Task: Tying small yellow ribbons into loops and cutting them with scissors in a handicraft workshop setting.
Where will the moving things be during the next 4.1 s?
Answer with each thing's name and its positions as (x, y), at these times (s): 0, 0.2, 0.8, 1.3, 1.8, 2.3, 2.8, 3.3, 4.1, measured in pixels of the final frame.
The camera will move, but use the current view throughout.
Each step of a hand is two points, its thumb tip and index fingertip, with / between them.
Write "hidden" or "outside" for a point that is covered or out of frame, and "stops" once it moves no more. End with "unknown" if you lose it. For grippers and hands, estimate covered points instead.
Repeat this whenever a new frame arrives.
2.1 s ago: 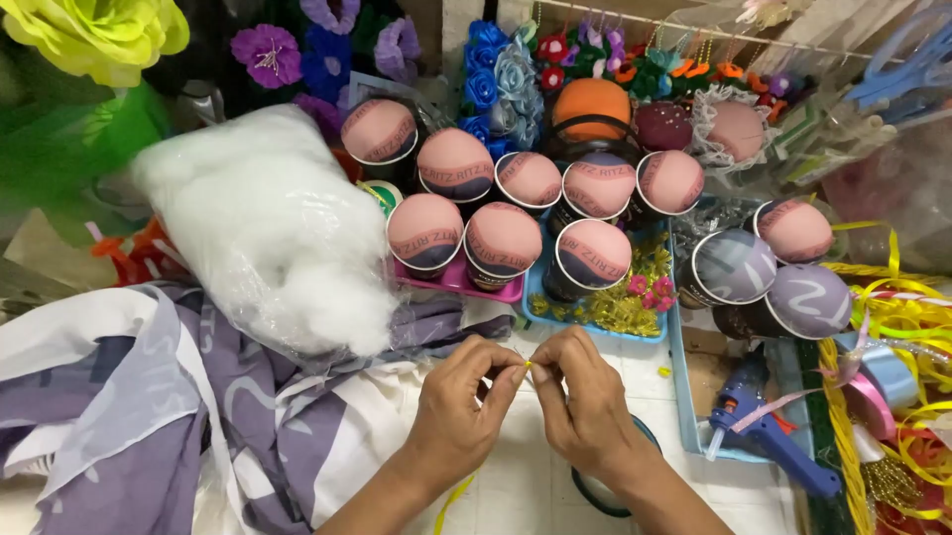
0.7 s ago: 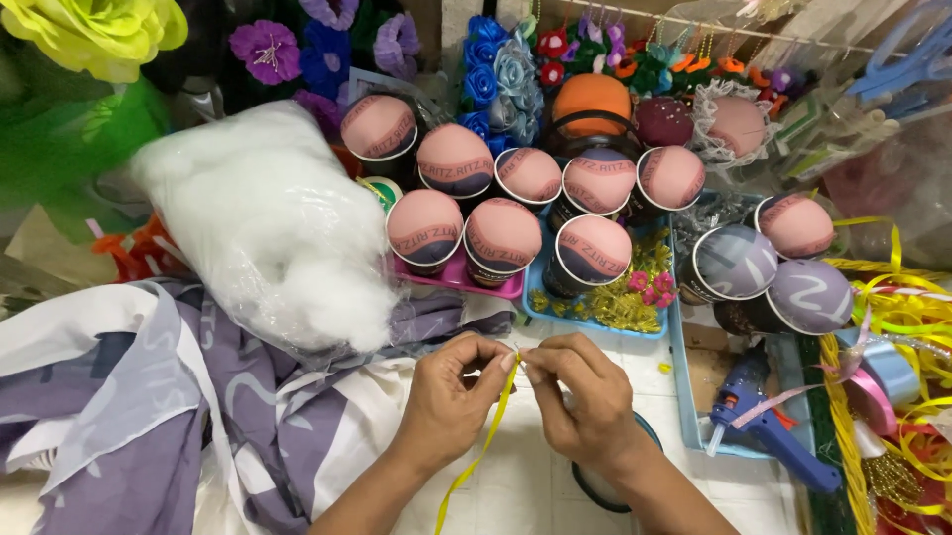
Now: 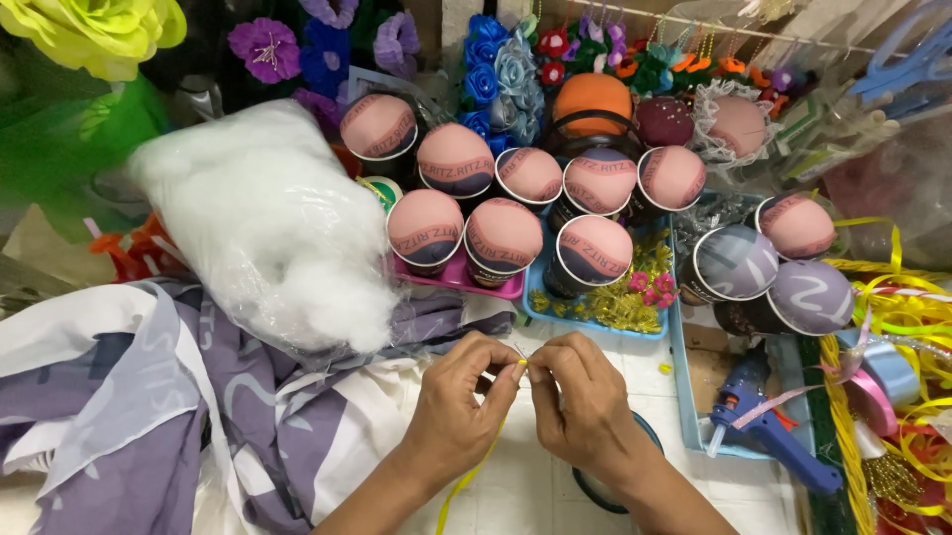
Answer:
thin yellow ribbon strip: (473, 473) (481, 448) (472, 440) (478, 457) (472, 468) outside outside (412, 464) (532, 344)
left hand: (516, 366)/(519, 372) (511, 360)/(514, 366) (501, 349)/(502, 350) (506, 366)/(508, 372) (499, 369)/(493, 382) outside (466, 466)/(471, 472) (461, 358)/(463, 365) (658, 74)/(634, 132)
right hand: (543, 365)/(539, 369) (557, 351)/(538, 341) (557, 366)/(542, 356) (570, 383)/(559, 373) (564, 392)/(557, 390) (563, 378)/(548, 367) (544, 394)/(536, 395) (540, 392)/(534, 375) (431, 320)/(396, 339)

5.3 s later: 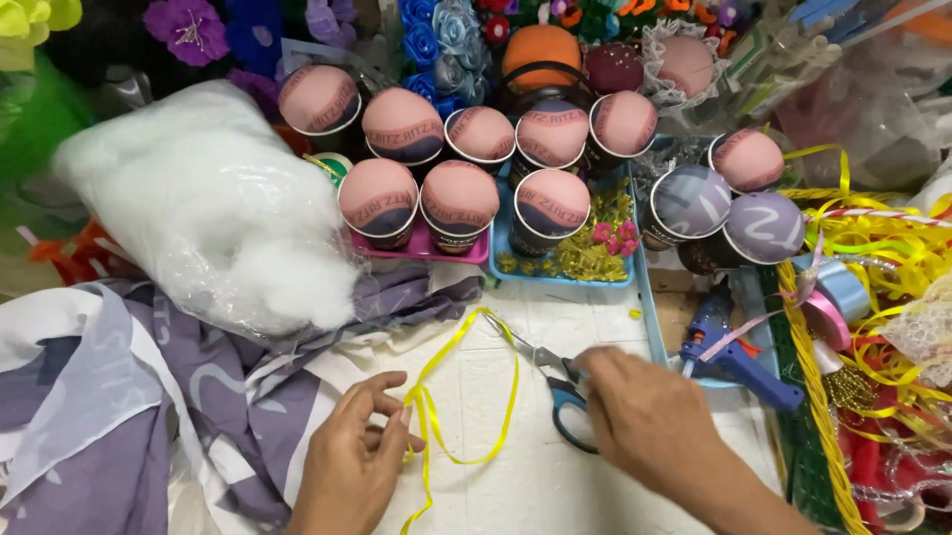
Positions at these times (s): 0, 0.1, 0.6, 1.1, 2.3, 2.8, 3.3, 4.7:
thin yellow ribbon strip: (433, 409) (434, 413) (448, 401) (446, 411) (489, 321) (500, 332) (488, 336) (477, 335)
left hand: (402, 416)/(407, 398) (412, 436)/(410, 447) (423, 393)/(421, 404) (429, 411)/(438, 407) (489, 366)/(484, 362) (519, 369)/(518, 374) (527, 382)/(526, 388) (532, 391)/(532, 397)
right hand: (595, 388)/(585, 373) (600, 330)/(607, 333) (577, 301)/(570, 314) (622, 319)/(622, 322) (727, 339)/(722, 342) (753, 372)/(747, 374) (682, 392)/(671, 355) (557, 396)/(547, 389)

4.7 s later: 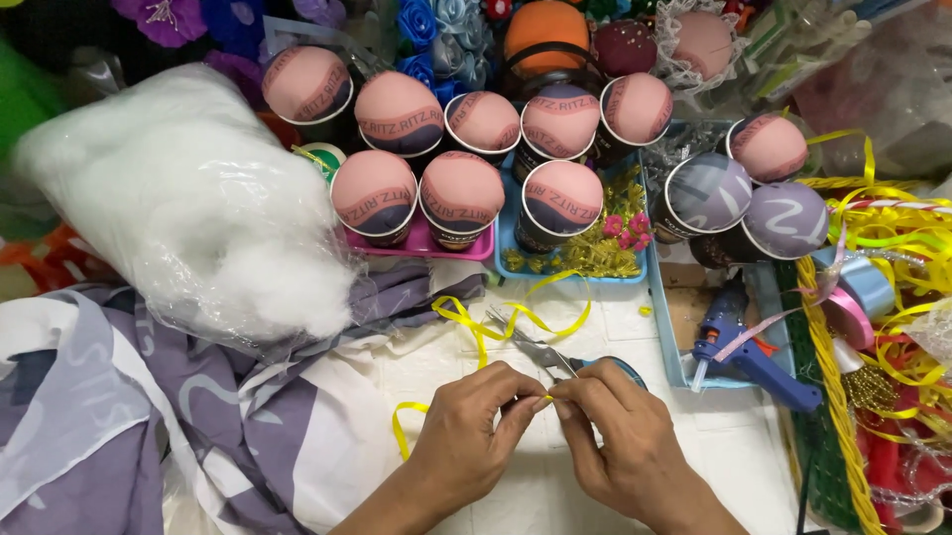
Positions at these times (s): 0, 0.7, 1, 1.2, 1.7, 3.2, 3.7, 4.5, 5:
thin yellow ribbon strip: (482, 336) (480, 334) (482, 335) (481, 332) (507, 315) (504, 326) (505, 329) (504, 363) (498, 352)
left hand: (541, 396)/(541, 401) (541, 399)/(535, 412) (544, 389)/(536, 395) (533, 372)/(528, 380) (506, 349)/(505, 356) (505, 356)/(507, 356) (503, 354)/(508, 358) (502, 345)/(508, 349) (491, 340)/(503, 349)
right hand: (567, 400)/(556, 393) (567, 404)/(561, 405) (572, 393)/(565, 395) (560, 373)/(555, 376) (529, 339)/(525, 342) (526, 346)/(519, 345) (525, 343)/(519, 342) (550, 329)/(539, 324) (531, 336)/(527, 345)

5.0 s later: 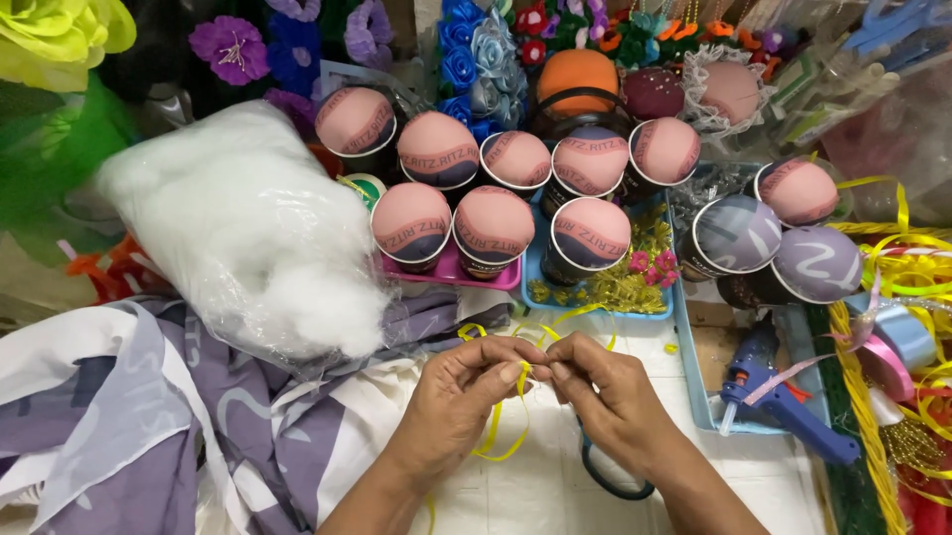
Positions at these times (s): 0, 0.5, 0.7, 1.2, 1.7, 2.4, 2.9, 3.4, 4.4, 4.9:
left hand: (517, 368)/(528, 377) (523, 376)/(533, 380) (524, 380)/(534, 381) (526, 380)/(534, 385) (526, 380)/(535, 384) (525, 378)/(532, 385) (524, 379)/(530, 387) stops
right hand: (555, 366)/(550, 376) (570, 372)/(554, 378) (566, 372)/(555, 380) (563, 376)/(549, 382) (564, 376)/(551, 384) (564, 375)/(555, 384) (564, 375)/(554, 385) (565, 377)/(556, 386) (559, 380)/(551, 391) (555, 381)/(559, 400)

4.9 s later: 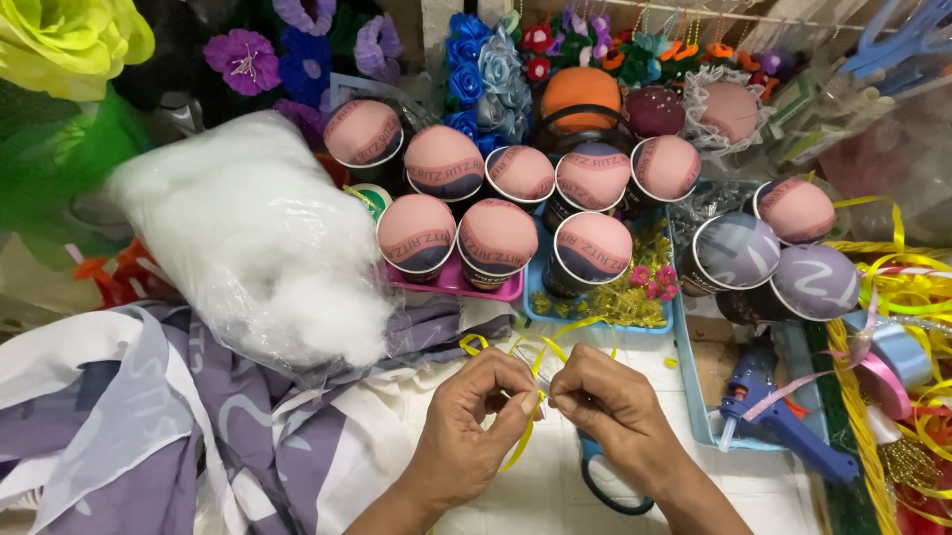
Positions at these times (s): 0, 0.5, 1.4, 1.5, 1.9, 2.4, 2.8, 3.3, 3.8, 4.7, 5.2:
thin yellow ribbon strip: (535, 401) (539, 402) (536, 405) (536, 407) (536, 397) (536, 349) (535, 346) (547, 352) (547, 347) (510, 360) (513, 359)
left hand: (532, 395)/(532, 406) (538, 398)/(535, 414) (538, 396)/(534, 410) (539, 397)/(535, 413) (538, 396)/(536, 404) (543, 392)/(543, 397) (547, 392)/(550, 393) (545, 395)/(544, 397) (549, 394)/(552, 398) (490, 349)/(497, 353) (484, 344)/(489, 348)
right hand: (557, 394)/(559, 412) (554, 398)/(557, 416) (555, 395)/(566, 412) (554, 396)/(564, 413) (567, 386)/(551, 368) (578, 400)/(573, 395) (563, 395)/(562, 393) (561, 396)/(561, 397) (566, 388)/(569, 397) unknown

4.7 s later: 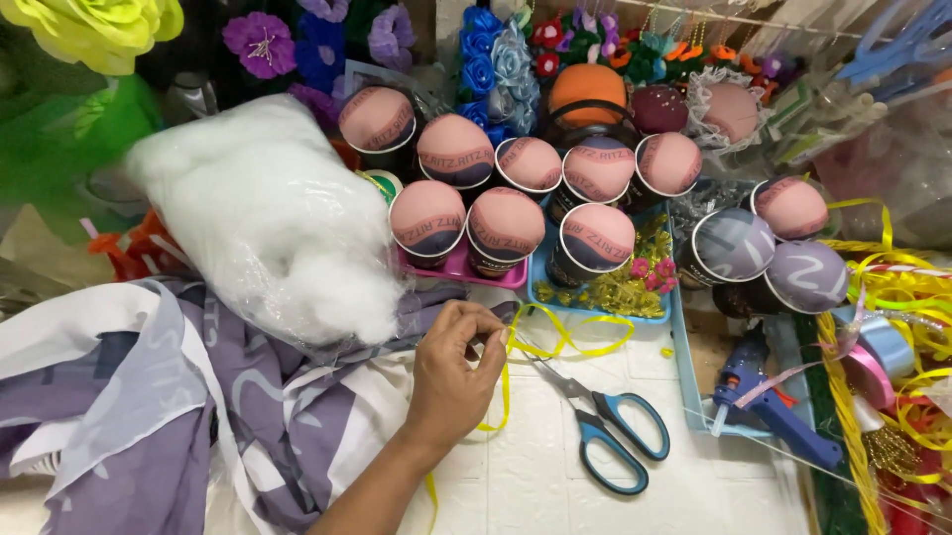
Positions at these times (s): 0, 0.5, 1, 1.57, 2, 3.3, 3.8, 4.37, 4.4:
thin yellow ribbon strip: (518, 345) (520, 344) (559, 343) (555, 354) stops
left hand: (498, 334)/(505, 337) (492, 328)/(497, 333) (542, 371)/(545, 378) (544, 384)/(547, 392) (557, 395)/(557, 389) (544, 379)/(546, 388) (543, 378)/(550, 381) stops

